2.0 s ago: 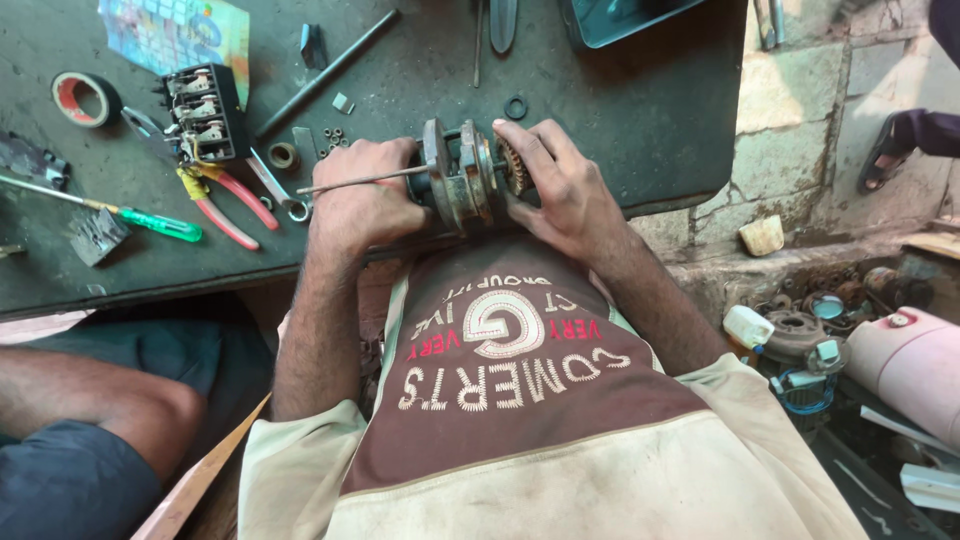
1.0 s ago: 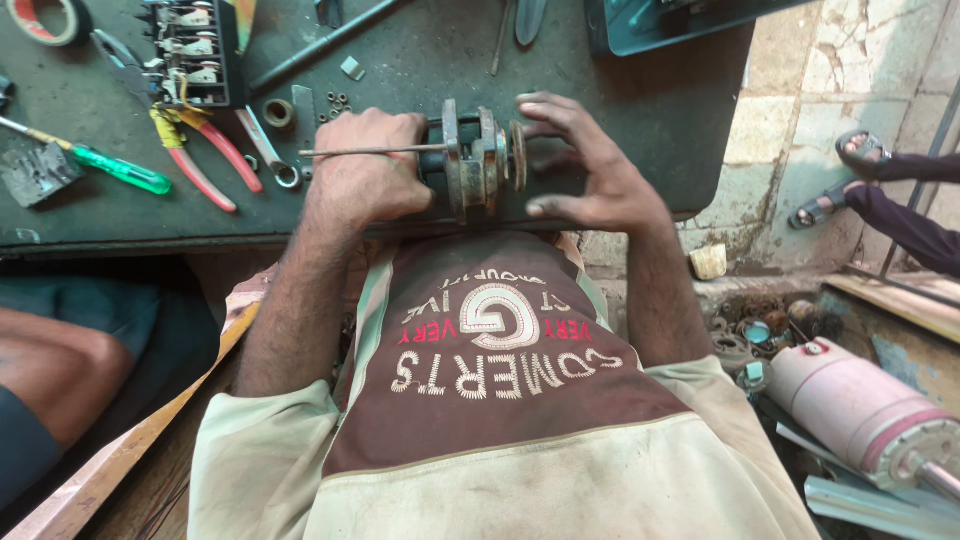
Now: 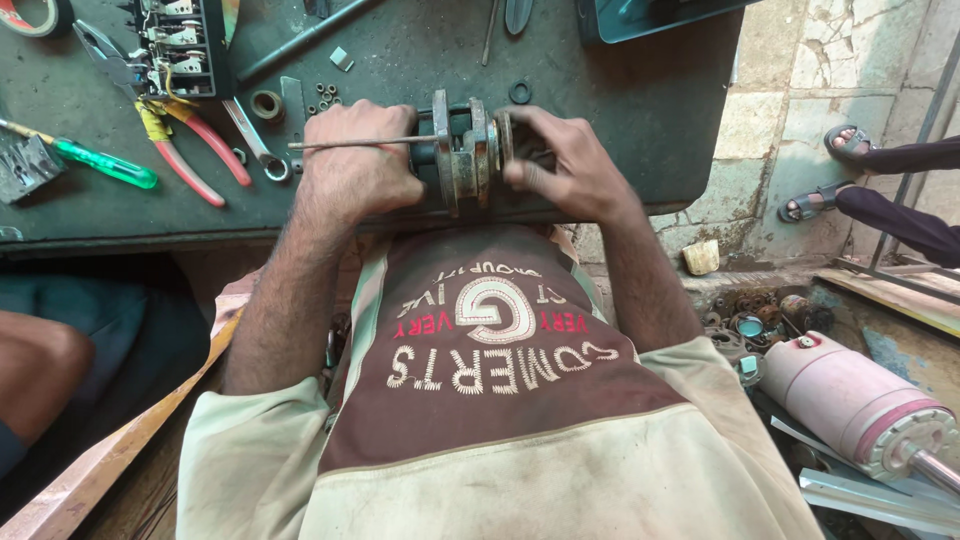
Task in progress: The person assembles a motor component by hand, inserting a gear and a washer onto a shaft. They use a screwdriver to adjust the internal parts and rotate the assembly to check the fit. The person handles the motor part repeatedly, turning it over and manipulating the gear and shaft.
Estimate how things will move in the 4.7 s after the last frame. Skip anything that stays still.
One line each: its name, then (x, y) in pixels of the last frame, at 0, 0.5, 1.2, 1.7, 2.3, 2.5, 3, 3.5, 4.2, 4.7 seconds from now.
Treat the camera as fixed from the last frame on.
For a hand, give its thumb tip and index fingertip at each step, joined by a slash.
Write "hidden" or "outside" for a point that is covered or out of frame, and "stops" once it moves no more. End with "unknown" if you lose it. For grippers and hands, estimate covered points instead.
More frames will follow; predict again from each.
right hand: (510, 157)/(507, 125) (504, 141)/(508, 146) (526, 116)/(511, 148) (529, 136)/(516, 119) (520, 140)/(508, 103) (511, 193)/(508, 104) (509, 196)/(508, 108) (505, 197)/(502, 105) (510, 193)/(512, 105) (529, 124)/(515, 142)

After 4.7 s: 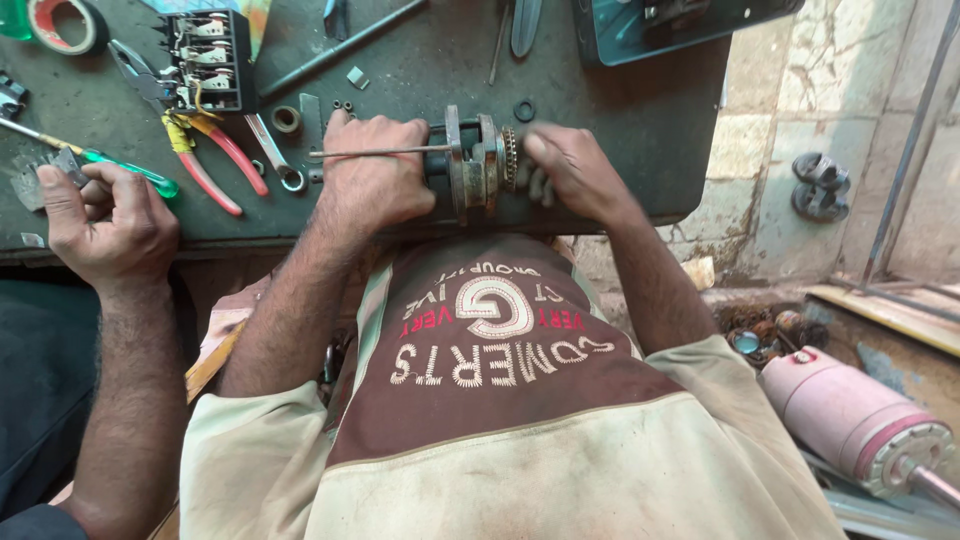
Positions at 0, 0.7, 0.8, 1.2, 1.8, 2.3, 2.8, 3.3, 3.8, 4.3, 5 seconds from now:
metal motor assembly with gear and long bolts: (459, 166) (453, 164) (453, 162) (454, 165) (454, 169) (443, 184) (441, 187) (444, 185) (447, 180) (452, 175) (437, 177)
left hand: (414, 184)/(411, 159) (412, 189)/(411, 159) (412, 185)/(410, 158) (414, 188)/(414, 156) (420, 195)/(412, 147) (416, 211)/(406, 140) (410, 208)/(388, 141) (422, 219)/(391, 141) (414, 205)/(406, 158) (411, 195)/(411, 156) (415, 209)/(406, 140)
right hand: (531, 137)/(517, 154) (516, 145)/(516, 173) (526, 156)/(518, 135) (497, 177)/(501, 103) (500, 168)/(502, 109) (461, 242)/(461, 125) (459, 245)/(444, 135) (478, 223)/(483, 124) (491, 198)/(495, 127) (500, 161)/(500, 121) (435, 230)/(433, 129)

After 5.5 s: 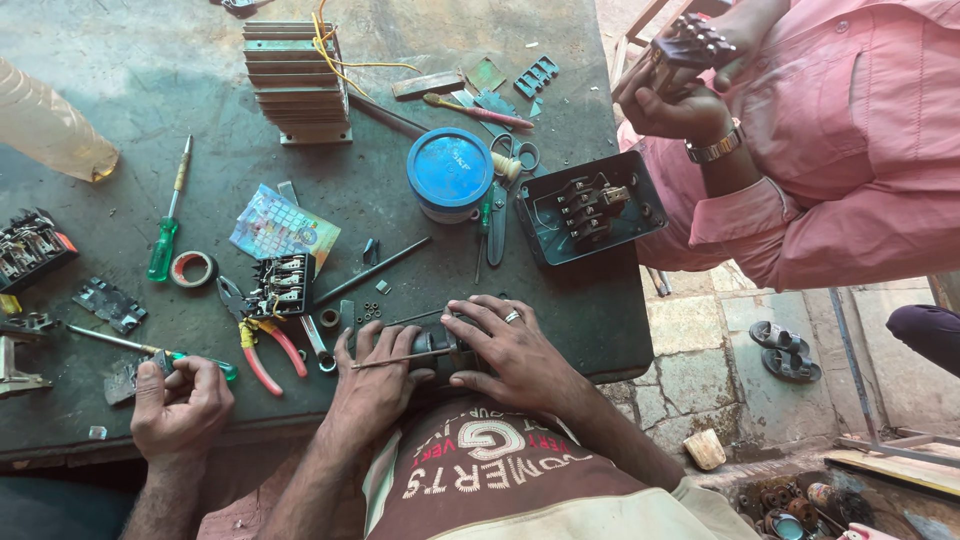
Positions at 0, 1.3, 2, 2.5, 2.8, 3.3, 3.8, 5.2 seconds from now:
right hand: (454, 386)/(446, 317) (500, 340)/(483, 307) (491, 344)/(482, 306) (484, 333)/(480, 300) (486, 324)/(484, 302) (491, 337)/(489, 286) (483, 350)/(484, 288) (455, 364)/(450, 315)

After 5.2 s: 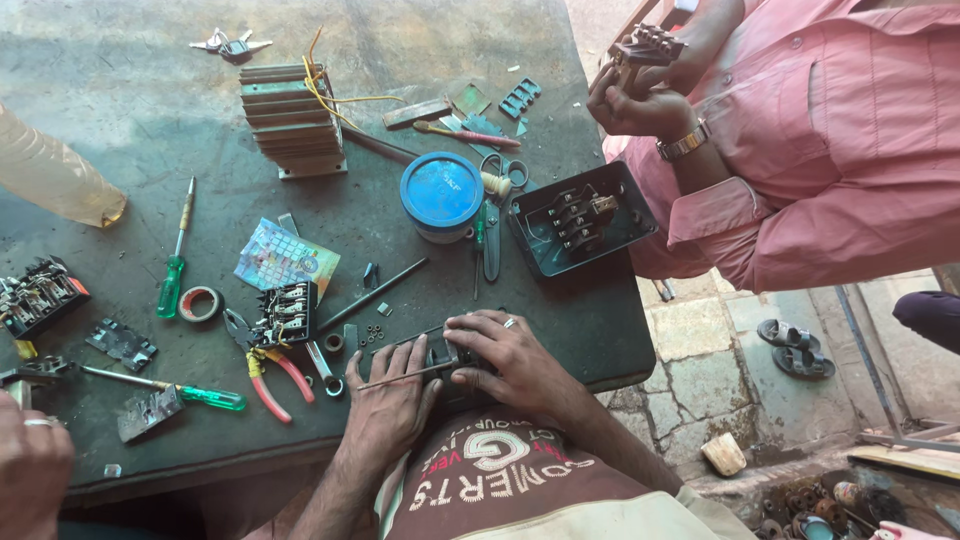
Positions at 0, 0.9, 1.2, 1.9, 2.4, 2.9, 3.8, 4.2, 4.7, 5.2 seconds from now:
left hand: (439, 386)/(419, 336) (440, 394)/(421, 339) (431, 393)/(419, 341) (426, 392)/(418, 349) (428, 389)/(421, 345) (430, 390)/(419, 361) (435, 394)/(423, 347) (431, 387)/(419, 344) (437, 391)/(425, 350) (427, 383)/(421, 342)
right hand: (454, 383)/(447, 335) (453, 381)/(448, 332) (452, 381)/(448, 333) (449, 385)/(443, 330) (477, 363)/(471, 312) (474, 362)/(471, 312) (471, 371)/(472, 317) (465, 377)/(465, 325) (470, 376)/(472, 320) (472, 367)/(469, 315)

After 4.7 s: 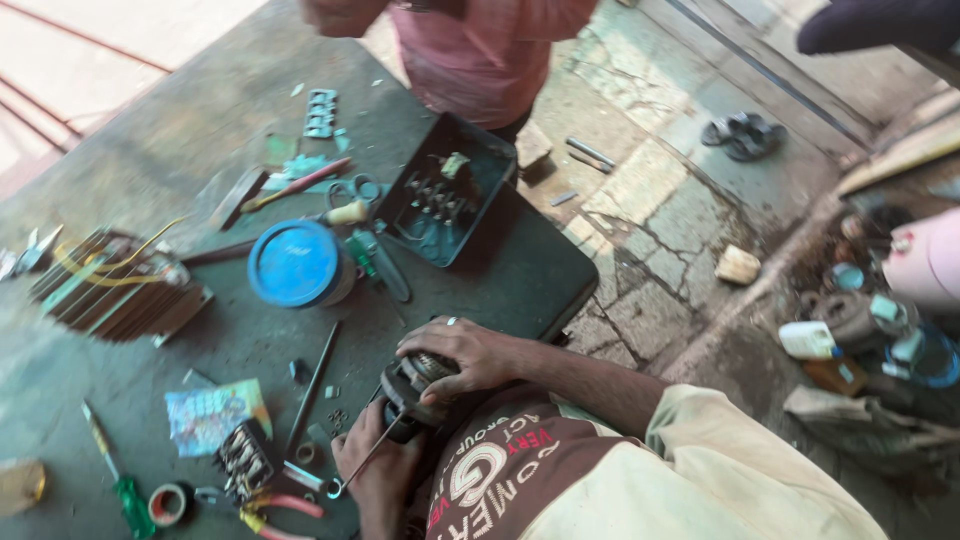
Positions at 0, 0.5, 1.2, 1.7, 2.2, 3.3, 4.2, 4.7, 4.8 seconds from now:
right hand: (428, 405)/(402, 351) (423, 397)/(396, 348) (421, 402)/(398, 350) (415, 372)/(420, 350) stops

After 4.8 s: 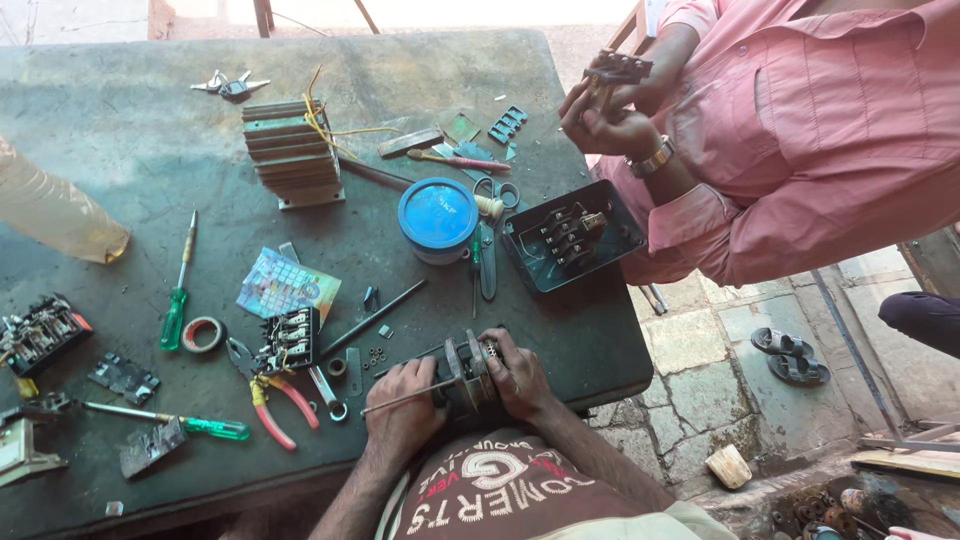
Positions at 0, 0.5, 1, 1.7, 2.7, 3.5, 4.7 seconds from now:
left hand: (439, 397)/(428, 371) (416, 504)/(427, 439) (415, 525)/(413, 480) (421, 515)/(420, 472) (427, 418)/(414, 359) (431, 405)/(430, 361) (489, 399)/(486, 365)
right hand: (487, 354)/(482, 333) (489, 357)/(482, 334) (490, 363)/(483, 338) (488, 361)/(481, 334) (496, 371)/(485, 326) (494, 356)/(488, 334) (461, 424)/(474, 344)

